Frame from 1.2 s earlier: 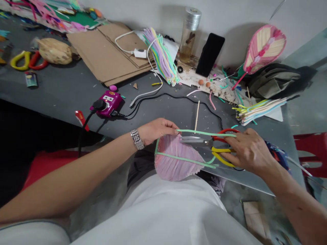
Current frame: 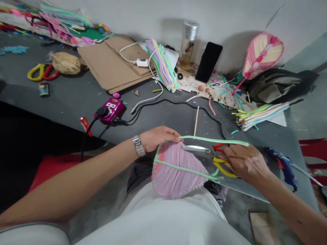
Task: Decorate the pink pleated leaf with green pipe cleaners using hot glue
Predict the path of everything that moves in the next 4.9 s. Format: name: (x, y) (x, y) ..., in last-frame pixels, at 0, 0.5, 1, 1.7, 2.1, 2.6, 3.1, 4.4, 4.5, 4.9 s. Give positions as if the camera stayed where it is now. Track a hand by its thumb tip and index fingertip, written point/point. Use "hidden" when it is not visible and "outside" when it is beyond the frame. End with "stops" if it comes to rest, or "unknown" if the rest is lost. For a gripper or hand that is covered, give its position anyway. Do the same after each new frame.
pink pleated leaf: (177, 169) (175, 170) (174, 161) (175, 157) (173, 158) (171, 158) (173, 158) (181, 159) stops
green pipe cleaner: (212, 140) (211, 145) (203, 142) (197, 149) (176, 138) (175, 138) (179, 141) (190, 145) (191, 144) (193, 139)
red and yellow scissors: (213, 153) (212, 154) (213, 140) (214, 124) stops
left hand: (183, 142)/(182, 142) (183, 142)/(182, 143) (179, 139)/(178, 140) (174, 136)/(177, 136) (175, 137)/(175, 138) (172, 138)/(172, 140) (177, 139)/(175, 142) (187, 139)/(183, 140) (189, 139)/(184, 139) (179, 135)/(180, 134)

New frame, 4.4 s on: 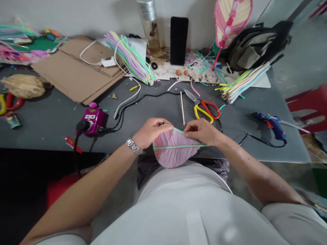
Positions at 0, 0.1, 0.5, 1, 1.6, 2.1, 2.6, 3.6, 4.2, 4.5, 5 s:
pink pleated leaf: (174, 147) (175, 146) (177, 145) (178, 145) (180, 150) (180, 151) (180, 149) stops
green pipe cleaner: (180, 131) (181, 130) (182, 126) (195, 128) (195, 128) (178, 121) (162, 109) (152, 103) (149, 108) stops
blue hot glue gun: (271, 124) (271, 124) (271, 124) (271, 124) (271, 124) (272, 125) (293, 115) (192, 124) (189, 123) (190, 123) (192, 123)
left hand: (174, 127)/(172, 130) (176, 126)/(174, 128) (168, 126)/(169, 125) (168, 126)/(174, 125) (176, 127)/(175, 127) (177, 125)/(173, 126) (173, 124)/(172, 129) (170, 123)/(170, 126) stops
right hand: (184, 135)/(185, 136) (185, 136)/(186, 136) (190, 130)/(189, 130) (196, 125)/(192, 122) (195, 133)/(188, 130) (290, 127)/(294, 125) (287, 113)/(282, 120) (186, 131)/(189, 132) (183, 130)/(186, 130) (183, 131)/(188, 131) (186, 131)/(188, 129)

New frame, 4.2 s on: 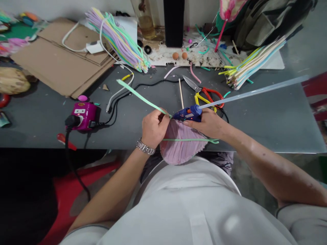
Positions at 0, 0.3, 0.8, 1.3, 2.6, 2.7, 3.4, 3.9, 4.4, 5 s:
blue hot glue gun: (190, 114) (190, 114) (192, 114) (194, 114) (200, 117) (201, 117) (203, 118) (204, 120) (203, 120) (201, 119)
right hand: (182, 122)/(186, 121) (183, 123)/(189, 122) (186, 122)/(188, 121) (189, 122)/(193, 124) (194, 125)/(205, 130) (194, 125)/(205, 130) (197, 127)/(211, 133) (198, 128)/(212, 133) (198, 128)/(209, 134) (196, 127)/(201, 130)

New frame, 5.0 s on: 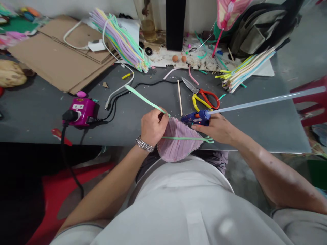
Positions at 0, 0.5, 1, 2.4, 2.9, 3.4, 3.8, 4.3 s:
green pipe cleaner: (146, 101) (144, 98) (137, 108) (134, 120) stops
blue hot glue gun: (198, 118) (205, 114) (200, 120) (184, 121) (188, 122) (191, 122) stops
left hand: (167, 114)/(168, 116) (166, 113)/(167, 117) (160, 110)/(156, 111) (153, 114)/(154, 121) stops
right hand: (193, 125)/(198, 129) (195, 122)/(201, 130) (190, 127)/(193, 134) (177, 128)/(171, 126) (181, 128)/(174, 124) (184, 128)/(181, 128) (186, 127)/(185, 131) (186, 127)/(186, 131)

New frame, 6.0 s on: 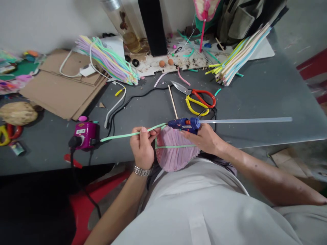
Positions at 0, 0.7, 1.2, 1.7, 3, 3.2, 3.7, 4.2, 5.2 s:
green pipe cleaner: (132, 134) (133, 134) (131, 137) (132, 132) (184, 119) (186, 120) (182, 130) (182, 131) (179, 129)
blue hot glue gun: (186, 125) (260, 108) (255, 108) stops
right hand: (179, 133)/(182, 135) (259, 106)/(252, 112) (152, 137)/(152, 133) (141, 129)/(144, 134) (176, 113)/(182, 116) (181, 115)/(185, 117) (186, 131)/(187, 133) (188, 134)/(189, 137) (190, 136)/(193, 141)

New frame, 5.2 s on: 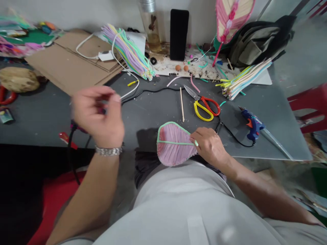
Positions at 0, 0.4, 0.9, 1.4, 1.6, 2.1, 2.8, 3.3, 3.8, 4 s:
thin wooden stick: (182, 104) (182, 104) (165, 92) (143, 95) (151, 101) (165, 105) (171, 97) (174, 122) (177, 122) (179, 124)
left hand: (118, 97)/(115, 93) (184, 104)/(175, 109) (167, 93)/(167, 90) (152, 98)/(151, 98) (158, 102)/(156, 104) (170, 106)/(168, 108) (166, 114)/(168, 109) (169, 131)/(168, 135) (170, 135)/(174, 132) (171, 137)/(178, 131)

